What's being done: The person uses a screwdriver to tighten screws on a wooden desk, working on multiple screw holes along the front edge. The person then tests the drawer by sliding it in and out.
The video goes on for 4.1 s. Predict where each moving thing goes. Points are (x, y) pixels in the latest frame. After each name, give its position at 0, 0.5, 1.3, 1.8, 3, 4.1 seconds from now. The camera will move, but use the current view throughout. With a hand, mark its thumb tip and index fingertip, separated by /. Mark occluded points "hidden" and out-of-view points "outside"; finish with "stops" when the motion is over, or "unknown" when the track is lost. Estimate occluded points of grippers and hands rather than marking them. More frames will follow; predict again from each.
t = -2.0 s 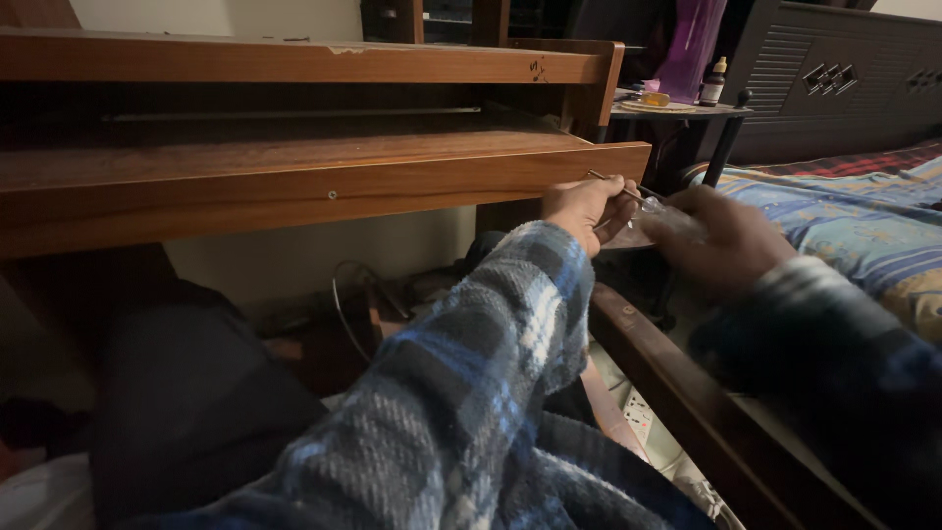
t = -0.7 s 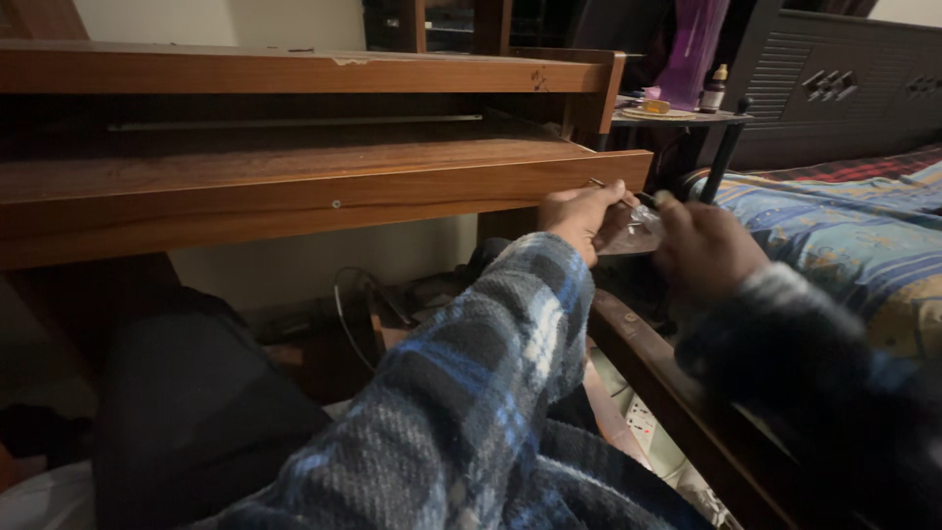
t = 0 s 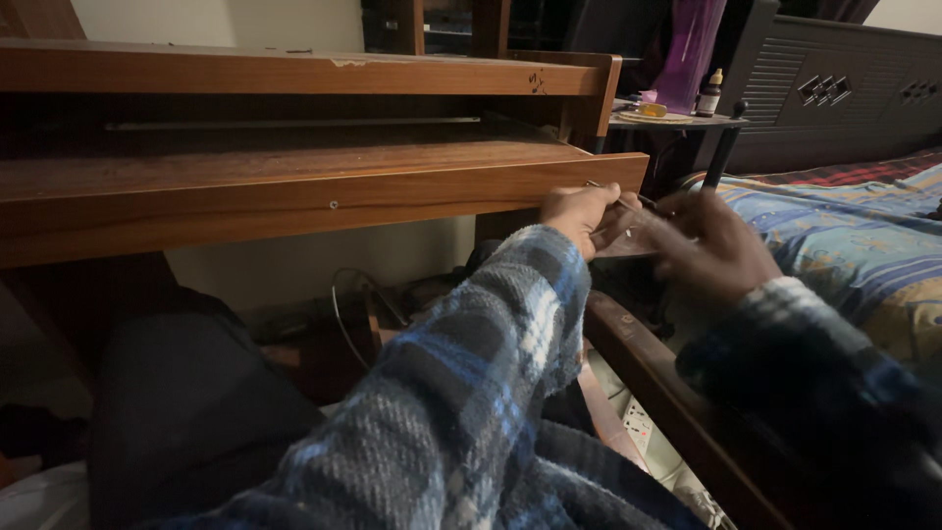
left hand: (617, 185)/(625, 193) (621, 185)/(631, 194) (622, 188)/(632, 195) (628, 187)/(635, 195) (632, 191)/(639, 202) (634, 195)/(641, 205)
right hand: (647, 227)/(664, 211) (663, 213)/(655, 200) (657, 202)/(662, 221) (701, 214)/(680, 219) (667, 242)/(677, 226) (664, 231)/(680, 227)

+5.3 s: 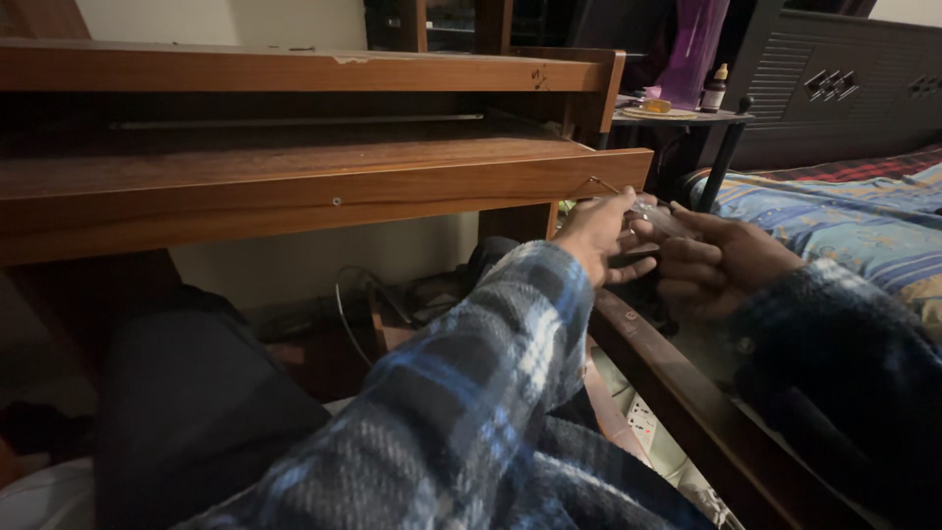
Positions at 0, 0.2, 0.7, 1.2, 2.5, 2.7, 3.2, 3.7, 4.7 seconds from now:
left hand: (629, 193)/(651, 207) (631, 194)/(647, 203) (626, 191)/(640, 202) (624, 192)/(633, 205) (624, 189)/(619, 216) (623, 186)/(624, 213) (629, 192)/(632, 209) (622, 196)/(618, 220) (626, 193)/(623, 208)
right hand: (668, 209)/(650, 235) (661, 227)/(651, 242) (671, 203)/(638, 227) (662, 208)/(658, 213) (646, 231)/(661, 215) (658, 205)/(659, 220) (660, 216)/(671, 231) (647, 221)/(660, 224) (657, 203)/(639, 223)

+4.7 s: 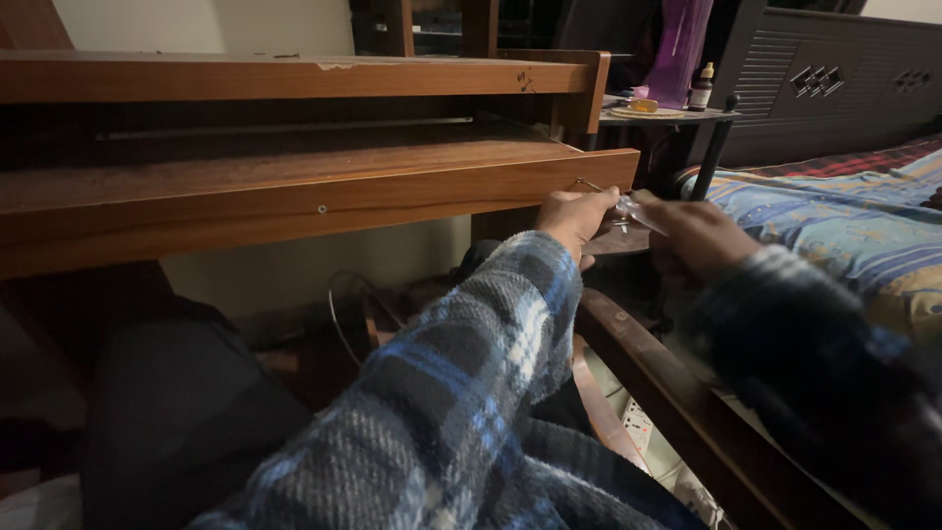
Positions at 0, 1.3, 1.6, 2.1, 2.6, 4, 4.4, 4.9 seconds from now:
right hand: (649, 198)/(631, 219) (626, 210)/(632, 217) (629, 213)/(641, 215) (633, 196)/(635, 208) (640, 189)/(631, 207) (646, 194)/(633, 219) (626, 211)/(636, 213) (632, 224)/(647, 215)

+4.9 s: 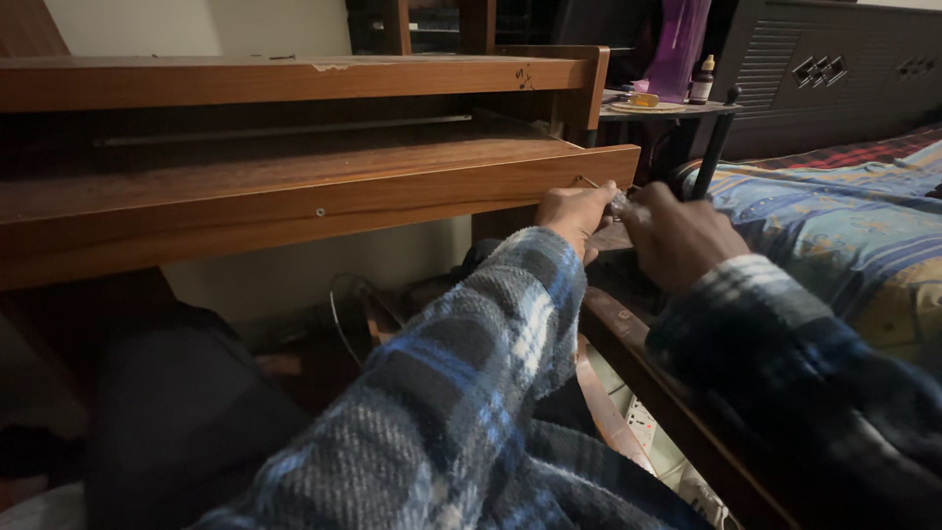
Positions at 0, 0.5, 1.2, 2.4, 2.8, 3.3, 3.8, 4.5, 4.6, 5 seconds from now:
clear-handled screwdriver: (618, 203) (620, 199) (621, 197) (620, 198) (620, 195) (612, 194) (614, 197) (605, 194) (595, 191) (597, 193)
left hand: (616, 187)/(616, 205) (613, 182)/(612, 201) (612, 181)/(613, 199) (609, 181)/(596, 194) (613, 182)/(609, 200) (610, 181)/(607, 199) (605, 183)/(603, 201) (600, 176)/(614, 189) (593, 171)/(613, 188) (635, 167)/(656, 184)
right hand: (632, 221)/(648, 212) (637, 194)/(641, 208) (635, 198)/(641, 206) (627, 213)/(647, 210) (638, 188)/(624, 208) (621, 194)/(634, 221) (619, 211)/(637, 230) (610, 230)/(605, 219) (606, 227)/(599, 217) (597, 217)/(598, 221)

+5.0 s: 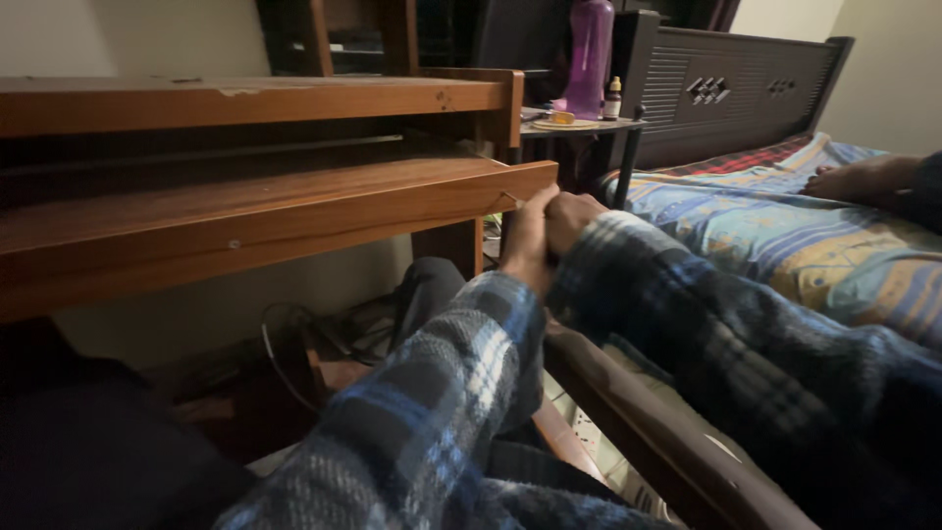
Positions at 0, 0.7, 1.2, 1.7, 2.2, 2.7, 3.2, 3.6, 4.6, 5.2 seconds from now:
clear-handled screwdriver: (517, 211) (521, 214) (160, 250) outside outside outside outside outside outside outside
brass screw: (187, 79) hidden hidden hidden hidden hidden hidden outside outside outside
left hand: (548, 185)/(570, 199) (538, 196)/(552, 210) (163, 196)/(192, 247) outside outside outside outside outside outside outside
right hand: (520, 233)/(522, 237) (535, 227)/(548, 244) (194, 246)/(154, 302) outside (155, 77)/(170, 67) (177, 126)/(185, 119) outside outside outside outside

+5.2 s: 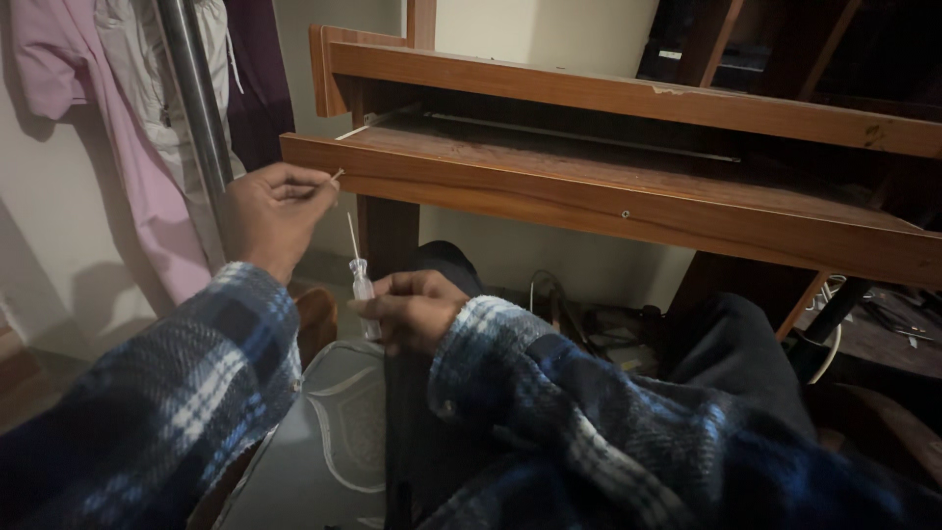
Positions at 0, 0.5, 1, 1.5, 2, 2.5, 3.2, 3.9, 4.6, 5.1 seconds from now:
clear-handled screwdriver: (361, 277) (358, 270) (358, 273) (360, 272) (367, 269) (313, 232) (299, 230) (295, 218) (293, 210) (296, 207)
left hand: (331, 185)/(326, 181) (331, 179)/(327, 174) (330, 178)/(328, 171) (333, 177)/(325, 170) (339, 181)/(331, 168) (307, 199)/(325, 204) (307, 195)/(319, 195) (306, 188)/(319, 187) (310, 178)/(325, 193) (301, 179)/(308, 209)
right hand: (362, 306)/(363, 303) (359, 302)/(361, 299) (356, 302)/(361, 300) (357, 304)/(363, 302) (362, 297)/(366, 293) (316, 256)/(304, 245) (293, 246)/(283, 246) (277, 238)/(276, 237) (275, 221)/(272, 224) (265, 219)/(265, 231)

